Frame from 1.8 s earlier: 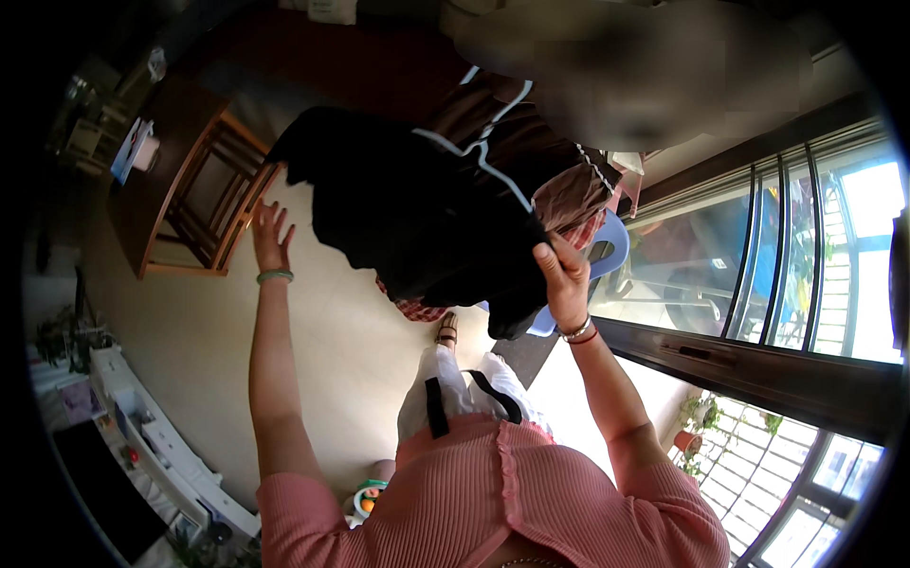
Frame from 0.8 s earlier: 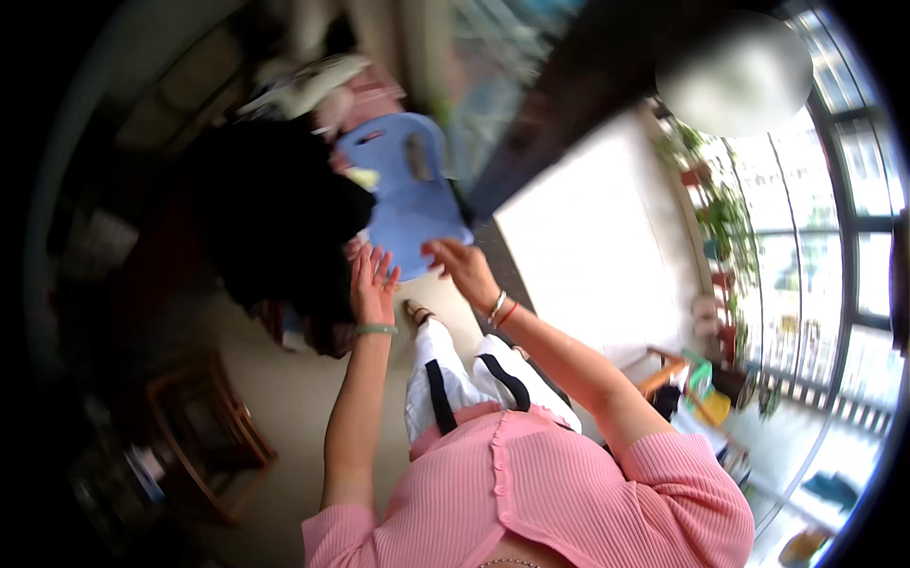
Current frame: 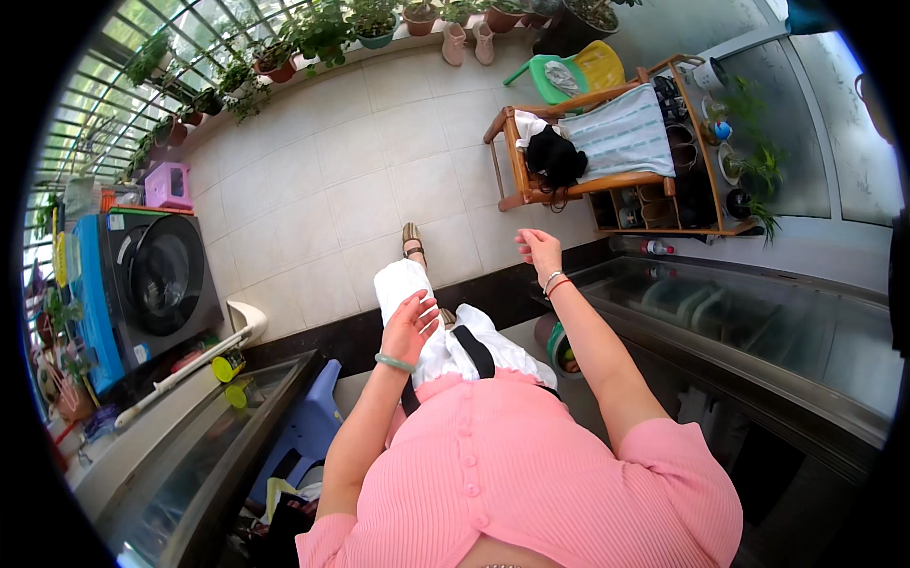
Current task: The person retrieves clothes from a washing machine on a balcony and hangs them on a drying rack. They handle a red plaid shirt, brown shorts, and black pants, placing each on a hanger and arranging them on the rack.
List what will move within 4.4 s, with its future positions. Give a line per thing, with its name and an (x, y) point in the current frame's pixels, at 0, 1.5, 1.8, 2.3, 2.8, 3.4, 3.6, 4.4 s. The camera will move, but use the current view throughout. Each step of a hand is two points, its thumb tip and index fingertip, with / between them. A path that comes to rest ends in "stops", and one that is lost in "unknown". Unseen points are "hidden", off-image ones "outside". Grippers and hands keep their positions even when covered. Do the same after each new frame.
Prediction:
black strappy bra top: (556, 158) (555, 127) (526, 84) outside outside outside outside outside
left hand: (415, 298)/(424, 291) (548, 115)/(545, 126) (501, 68)/(513, 81) outside outside outside/(450, 6) outside unknown
right hand: (524, 231)/(519, 233) (556, 131)/(551, 122) (557, 102)/(561, 88) outside outside outside outside (357, 14)/outside

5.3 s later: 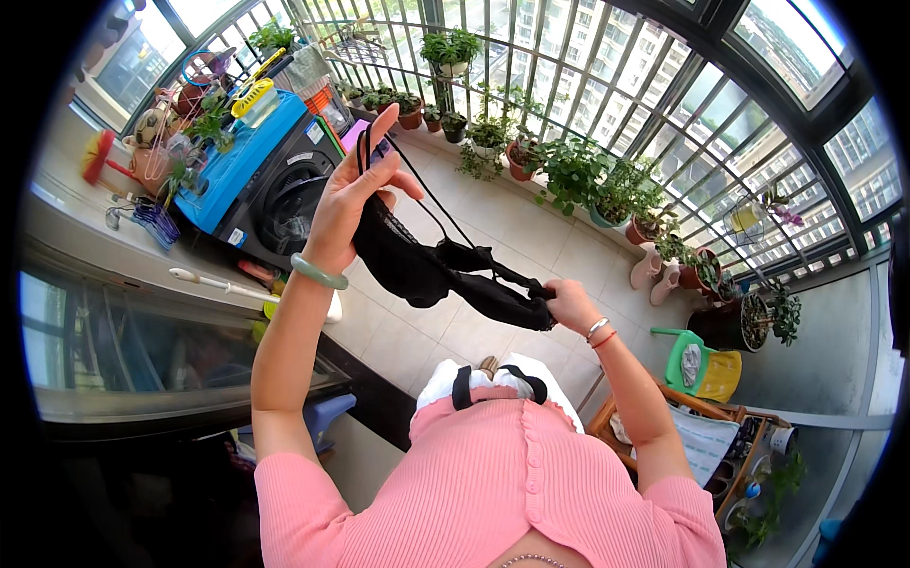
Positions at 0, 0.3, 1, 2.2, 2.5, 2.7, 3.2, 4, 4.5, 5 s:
black strappy bra top: (448, 273) (506, 254) (580, 238) (342, 118) (326, 90) (334, 86) (340, 81) (342, 77) (345, 72) (342, 80)
left hand: (398, 150)/(406, 117) (414, 146)/(422, 120) (538, 220)/(539, 220) (322, 100)/(334, 100) (278, 102)/(289, 100) (308, 89)/(315, 87) (345, 81)/(350, 82) stops
right hand: (540, 297)/(540, 297) (588, 219)/(563, 216) (597, 192)/(580, 188) (373, 89)/(370, 96) (380, 52)/(377, 56) (361, 61)/(360, 66) (354, 70)/(354, 75) (365, 54)/(368, 49) (358, 58)/(359, 56) (358, 60)/(357, 63)

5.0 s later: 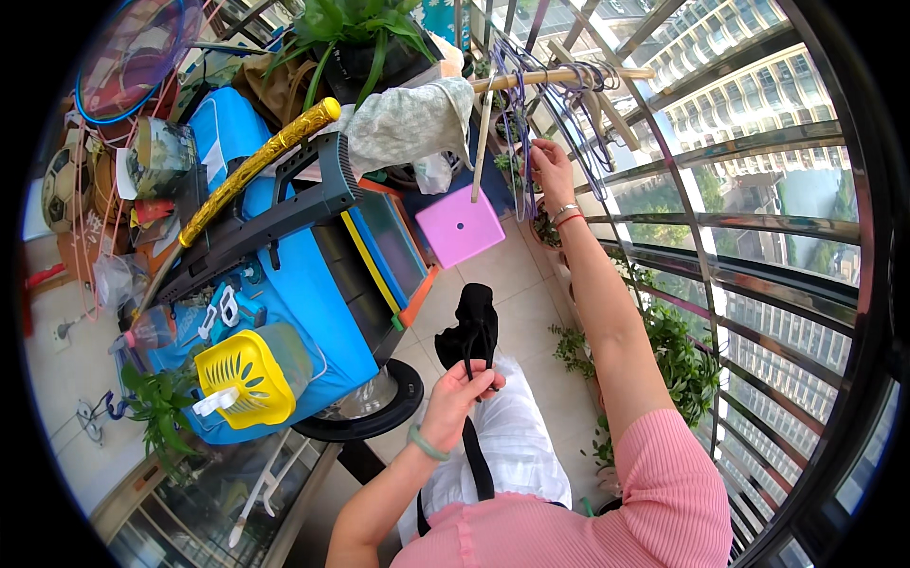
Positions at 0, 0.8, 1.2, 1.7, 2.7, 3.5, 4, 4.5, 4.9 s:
black strappy bra top: (469, 327) (495, 279) (472, 300) (495, 252) (499, 262) (482, 236) (502, 207) (486, 233) (487, 225)
pale blue wire hanger: hidden hidden hidden (573, 140) (553, 190) (537, 158) (539, 148) (545, 153) (561, 187)
left hand: (487, 372)/(491, 367) (496, 324)/(510, 324) (490, 333)/(505, 331) (512, 274)/(522, 273) (523, 261)/(527, 262) (523, 233)/(520, 236) (537, 214)/(532, 221) (515, 231)/(506, 235) (507, 230)/(504, 233)
right hand: (535, 145)/(527, 146) (525, 117)/(524, 122) (535, 112)/(540, 115) (557, 108)/(566, 104) (561, 172)/(553, 163) (557, 117)/(545, 127) (547, 124)/(536, 124) (565, 108)/(555, 108) (565, 161)/(559, 155)

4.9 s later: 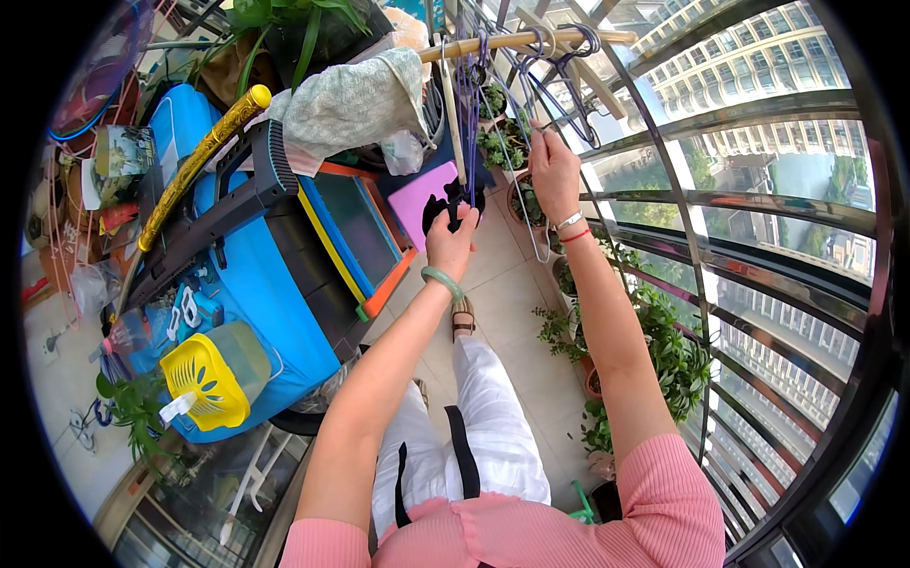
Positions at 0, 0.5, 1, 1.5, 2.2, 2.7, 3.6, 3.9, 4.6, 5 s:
black strappy bra top: (452, 206) (442, 293) (452, 545) outside outside outside outside outside outside outside
pale blue wire hanger: (532, 163) (558, 313) (418, 542) outside outside outside outside outside outside outside
left hand: (474, 211)/(472, 215) (457, 294)/(479, 296) (458, 556)/(501, 528) outside outside outside outside outside outside outside
right hand: (534, 134)/(529, 128) (589, 316)/(582, 306) (495, 557)/(480, 547) outside outside outside outside outside outside outside

